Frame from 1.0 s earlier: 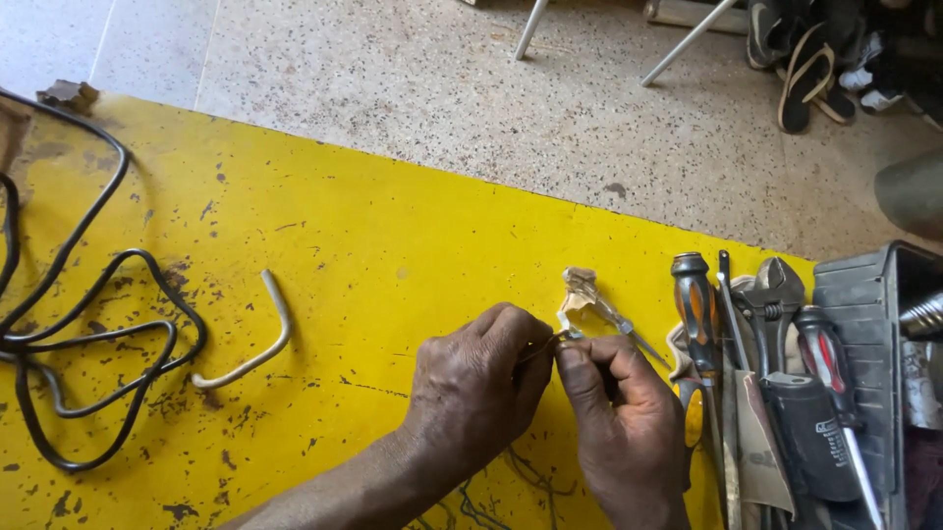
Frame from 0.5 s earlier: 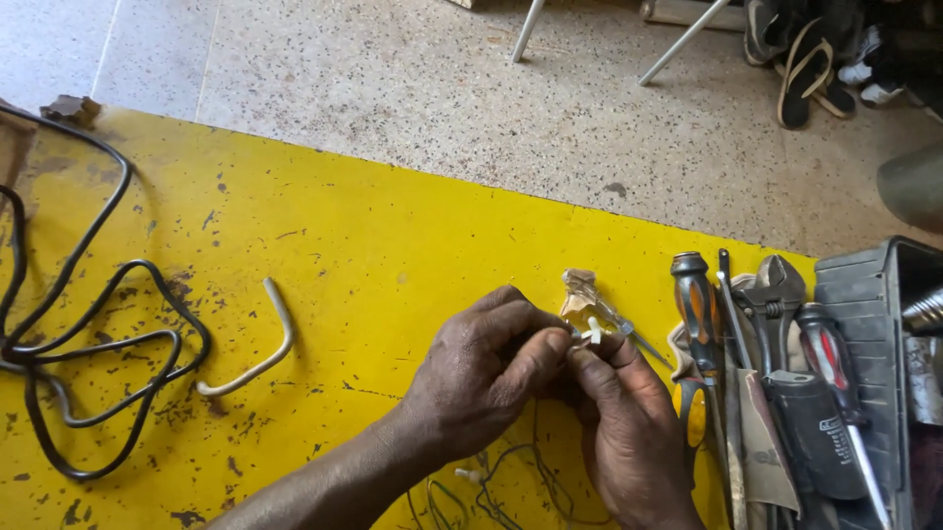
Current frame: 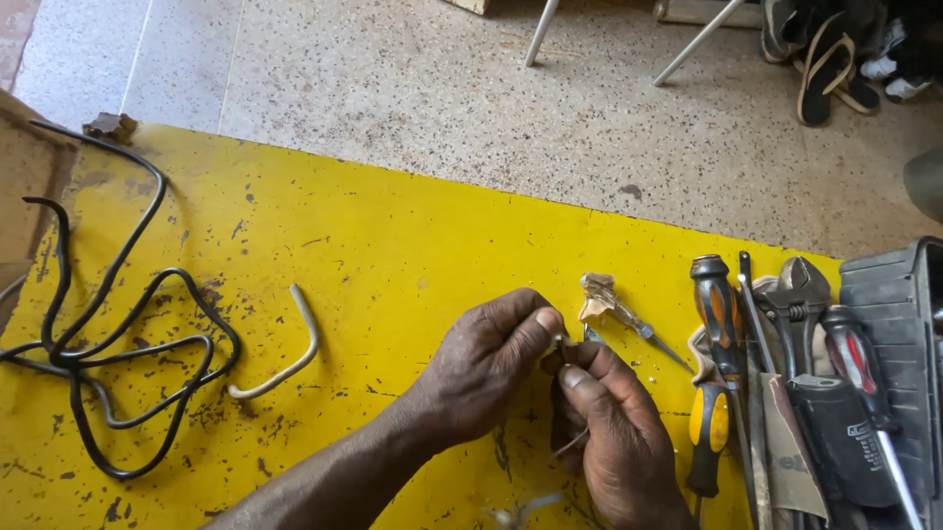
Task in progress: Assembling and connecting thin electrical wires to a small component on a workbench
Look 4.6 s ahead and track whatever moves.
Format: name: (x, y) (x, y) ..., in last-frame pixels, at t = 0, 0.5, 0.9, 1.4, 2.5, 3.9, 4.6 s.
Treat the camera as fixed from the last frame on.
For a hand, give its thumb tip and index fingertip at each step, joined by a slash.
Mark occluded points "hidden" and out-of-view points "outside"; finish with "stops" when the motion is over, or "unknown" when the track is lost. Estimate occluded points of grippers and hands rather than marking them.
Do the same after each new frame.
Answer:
small white component with thin wires: (561, 343) (582, 328) (551, 305) (562, 321) (546, 304) (557, 315) (561, 319)
pointed metal tool wrapped in beige tape: (620, 314) (620, 314) (620, 314) (625, 323) (650, 378) (640, 393) (646, 378)
left hand: (555, 316)/(545, 357) (556, 314)/(566, 346) (557, 312)/(568, 342) (552, 325)/(574, 350) (543, 312)/(539, 343) (549, 321)/(542, 358) (554, 329)/(542, 361)
right hand: (572, 374)/(548, 364) (577, 358)/(572, 377) (644, 345)/(647, 309) (634, 351)/(641, 310) (633, 385)/(660, 375) (627, 394)/(611, 355) (629, 371)/(612, 355)

